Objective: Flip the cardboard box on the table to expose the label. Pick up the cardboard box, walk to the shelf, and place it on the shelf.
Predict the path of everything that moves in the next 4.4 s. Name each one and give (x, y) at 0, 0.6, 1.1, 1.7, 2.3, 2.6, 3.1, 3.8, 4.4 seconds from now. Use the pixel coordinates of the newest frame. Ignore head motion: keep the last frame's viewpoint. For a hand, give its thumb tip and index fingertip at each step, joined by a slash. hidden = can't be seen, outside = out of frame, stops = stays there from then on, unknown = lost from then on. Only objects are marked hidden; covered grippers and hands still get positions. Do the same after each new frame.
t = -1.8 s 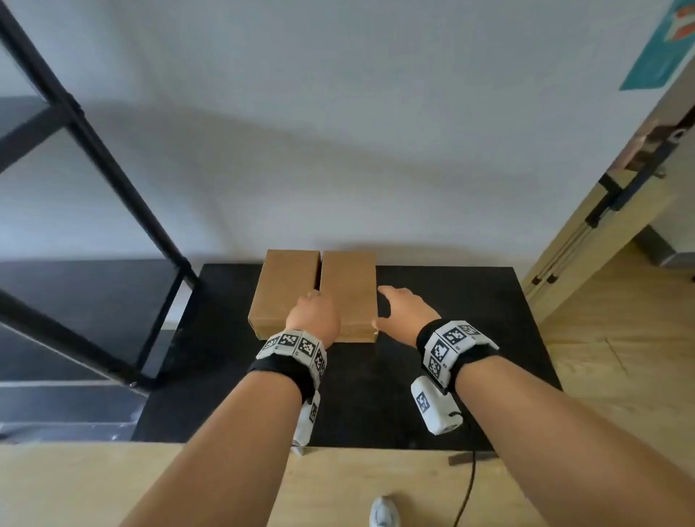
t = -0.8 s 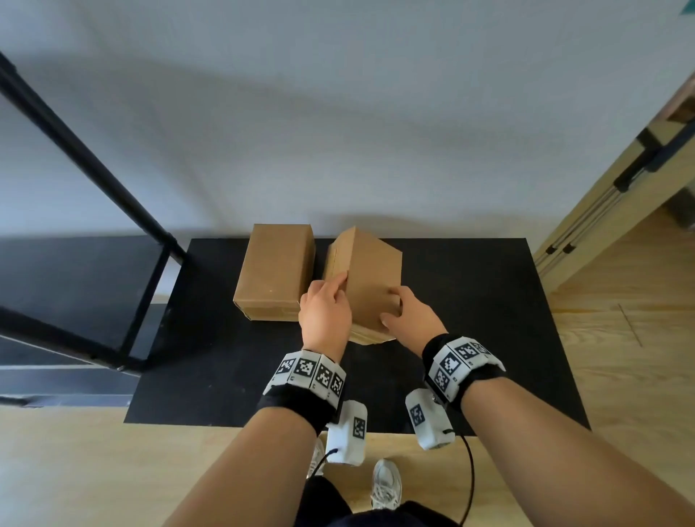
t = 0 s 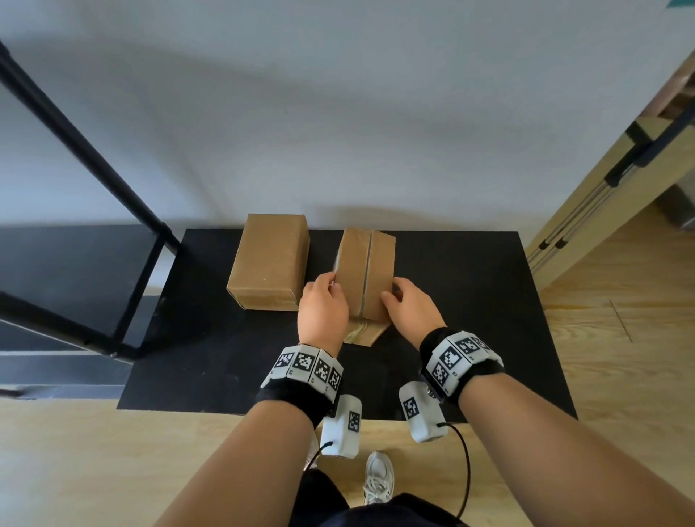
cardboard box with shipping label: (365, 284) (365, 298) (370, 310) (372, 314) (362, 299) (369, 243) (395, 121) (418, 88) (406, 102)
left hand: (332, 281)/(330, 269) (336, 306)/(333, 285) (338, 296)/(336, 270) (339, 296)/(330, 287) (341, 306)/(329, 302) (338, 251)/(331, 245) (326, 164)/(321, 137) (332, 175)/(322, 124) (332, 144)/(321, 119)
right hand: (383, 290)/(388, 281) (388, 295)/(396, 288) (391, 312)/(388, 282) (398, 289)/(407, 260) (388, 302)/(389, 308) (402, 248)/(397, 248) (442, 155)/(441, 140) (461, 151)/(474, 121) (471, 133)/(469, 123)

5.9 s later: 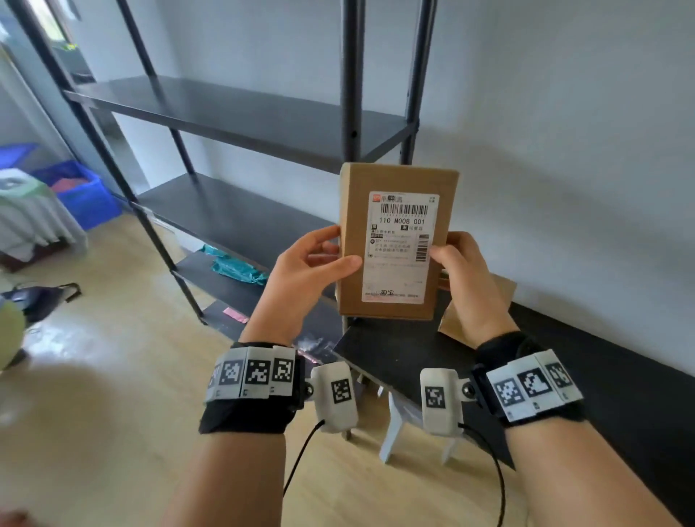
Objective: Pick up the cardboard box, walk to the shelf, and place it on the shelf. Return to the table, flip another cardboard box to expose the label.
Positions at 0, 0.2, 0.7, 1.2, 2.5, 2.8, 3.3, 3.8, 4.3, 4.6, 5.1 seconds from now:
cardboard box with shipping label: (395, 241) (317, 251) (163, 264) (83, 190) (119, 66) (142, 73) (161, 83) (157, 78) (157, 78) hidden hidden
left hand: (356, 259)/(344, 232) (249, 274)/(246, 249) (71, 282)/(64, 277) (4, 189)/outside (19, 44)/(31, 40) (48, 37)/(60, 39) (67, 41)/(78, 44) (60, 49)/(66, 34) (120, 133)/(136, 122) (166, 199)/(189, 189) (270, 290)/(300, 276)
right hand: (431, 242)/(426, 240) (323, 256)/(322, 249) (130, 256)/(114, 259) (55, 165)/(49, 172) (39, 33)/(67, 44) (65, 33)/(95, 46) (83, 40)/(104, 57) (82, 58)/(99, 52) (124, 148)/(145, 138) (159, 221)/(187, 214) (268, 332)/(301, 326)

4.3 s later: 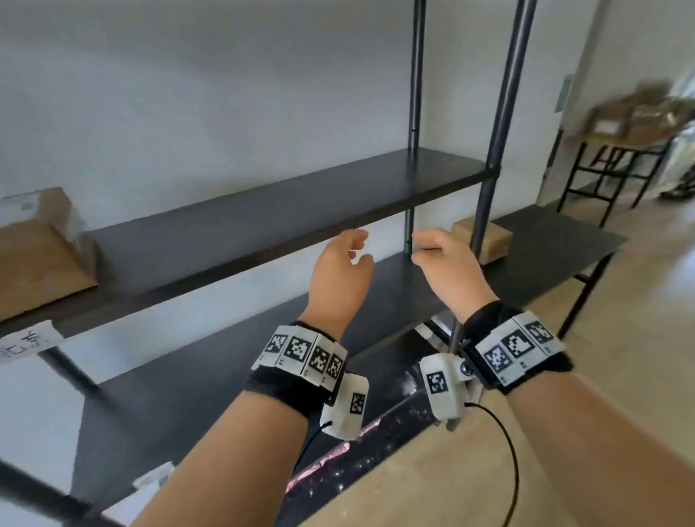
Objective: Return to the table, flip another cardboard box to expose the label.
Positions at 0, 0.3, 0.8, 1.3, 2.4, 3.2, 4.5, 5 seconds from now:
cardboard box with shipping label: (484, 239) (484, 239) (484, 239) (484, 239) (476, 245) (483, 253) (491, 262) (497, 274)
left hand: (365, 255)/(368, 232) (503, 251)/(499, 233) (572, 249)/(558, 234) (542, 224)/(531, 217) (501, 235)/(490, 240) (505, 236)/(483, 237) (507, 244)/(489, 243) (501, 246)/(487, 243)
right hand: (418, 252)/(411, 232) (555, 250)/(545, 235) (623, 248)/(612, 239) (586, 215)/(581, 210) (513, 226)/(507, 228) (515, 225)/(508, 228) (522, 239)/(511, 235) (518, 235)/(499, 236)

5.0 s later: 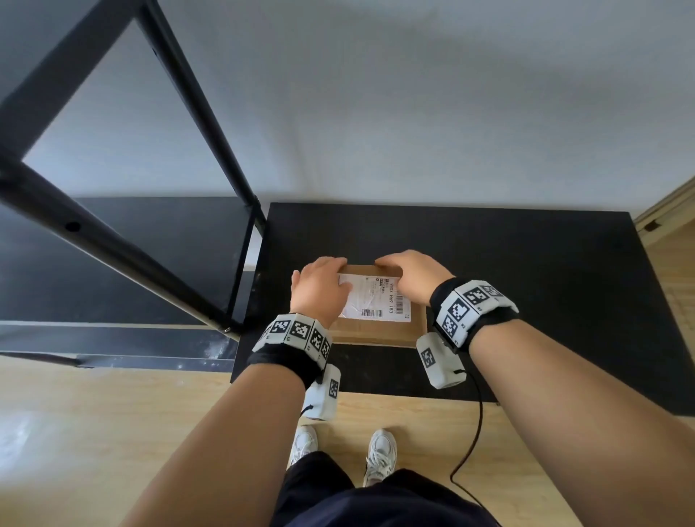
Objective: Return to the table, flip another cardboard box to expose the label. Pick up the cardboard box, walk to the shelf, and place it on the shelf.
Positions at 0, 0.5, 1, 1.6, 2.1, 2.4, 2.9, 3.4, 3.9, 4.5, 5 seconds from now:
cardboard box with shipping label: (370, 304) (370, 287) (375, 275) (422, 109) outside outside outside (466, 11) (407, 157) (193, 436) outside
left hand: (345, 280)/(343, 257) (344, 287)/(333, 289) (350, 277)/(341, 277) (377, 128)/(361, 112) (380, 26)/outside (382, 34)/outside (386, 7)/outside (407, 25)/(370, 7) (354, 190)/(325, 147) (108, 522)/(116, 443) outside
right hand: (399, 278)/(376, 257) (402, 275)/(417, 262) (398, 278)/(401, 281) (462, 137)/(458, 119) (519, 39)/outside (525, 46)/outside (521, 34)/outside (532, 51)/(524, 35) (437, 172)/(453, 140) (164, 497)/(216, 419) outside

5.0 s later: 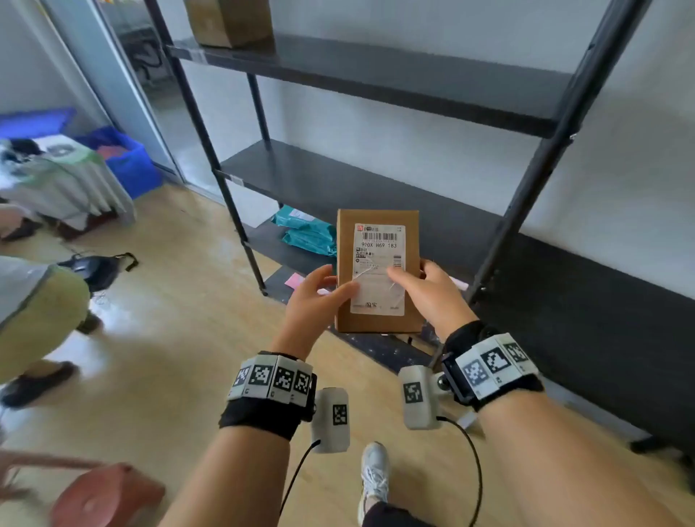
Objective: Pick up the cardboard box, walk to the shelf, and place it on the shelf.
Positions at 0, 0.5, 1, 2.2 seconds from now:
cardboard box with shipping label: (378, 271) (259, 202) (208, 173) (251, 141)
left hand: (358, 278)/(342, 268) (247, 212)/(238, 209) (194, 178)/(189, 178) (234, 143)/(236, 141)
right hand: (389, 262)/(396, 258) (270, 197)/(279, 197) (217, 172)/(222, 175) (250, 146)/(263, 148)

